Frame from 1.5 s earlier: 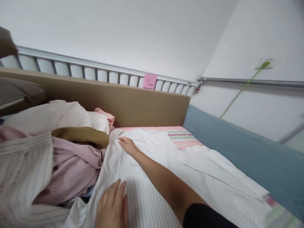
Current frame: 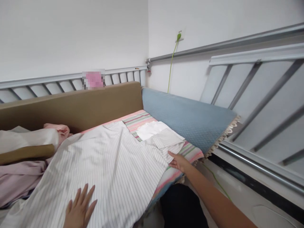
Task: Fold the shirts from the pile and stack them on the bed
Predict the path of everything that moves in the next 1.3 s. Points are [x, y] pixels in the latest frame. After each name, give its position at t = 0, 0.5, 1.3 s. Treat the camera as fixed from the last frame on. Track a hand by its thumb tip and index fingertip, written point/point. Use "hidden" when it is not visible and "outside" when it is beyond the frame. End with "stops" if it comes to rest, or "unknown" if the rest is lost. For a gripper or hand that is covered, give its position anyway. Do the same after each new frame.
white pinstriped shirt: [100, 174] [108, 180] [106, 167]
left hand: [92, 202]/[93, 187] [93, 202]/[93, 188] [106, 179]/[106, 169]

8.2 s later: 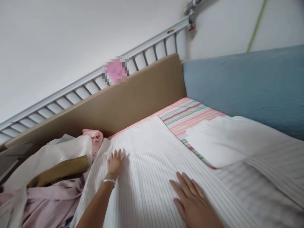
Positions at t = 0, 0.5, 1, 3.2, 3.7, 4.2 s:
white pinstriped shirt: [145, 181] [148, 183] [152, 211] [130, 191] outside outside
left hand: [122, 158]/[123, 152] [163, 196]/[159, 179] outside unknown
right hand: [177, 198]/[170, 182] [181, 194]/[180, 174] outside [136, 148]/[139, 145] outside outside

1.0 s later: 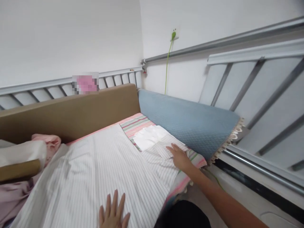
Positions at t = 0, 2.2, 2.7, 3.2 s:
white pinstriped shirt: [102, 181] [86, 186] [70, 213] [69, 218]
right hand: [176, 157]/[167, 147] [97, 148]/[101, 146] [128, 202]/[128, 199] outside/[134, 213]

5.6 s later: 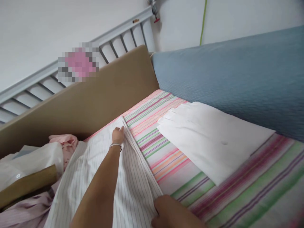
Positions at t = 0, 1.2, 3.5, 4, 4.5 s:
white pinstriped shirt: [116, 190] outside [122, 185] [122, 186] outside
left hand: [123, 127]/[120, 129] outside/[128, 203] unknown
right hand: [158, 222]/[159, 221] outside [102, 152]/[107, 151] [98, 147]/[99, 141] outside

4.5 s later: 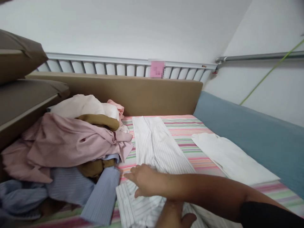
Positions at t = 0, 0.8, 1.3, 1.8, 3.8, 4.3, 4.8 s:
white pinstriped shirt: [159, 168] [178, 191] [181, 190] [185, 193] [161, 171] [165, 177] [172, 184]
left hand: [193, 218]/[185, 192] [141, 227]/[126, 207] outside/[140, 220] outside unknown
right hand: [134, 189]/[129, 175] [235, 157]/[226, 158] [254, 201]/[251, 196] [246, 136]/[242, 133] [153, 141]/[151, 137] [163, 187]/[159, 173] [227, 202]/[218, 200]

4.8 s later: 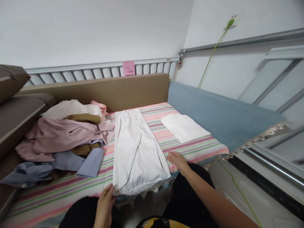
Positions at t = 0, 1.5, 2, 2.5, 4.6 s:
white pinstriped shirt: [137, 149] [134, 137] [135, 135] [136, 137] [138, 153]
left hand: [114, 184]/[113, 183] [131, 158]/[129, 152] unknown
right hand: [167, 151]/[165, 152] [153, 146]/[150, 144] [144, 114]/[144, 116] unknown

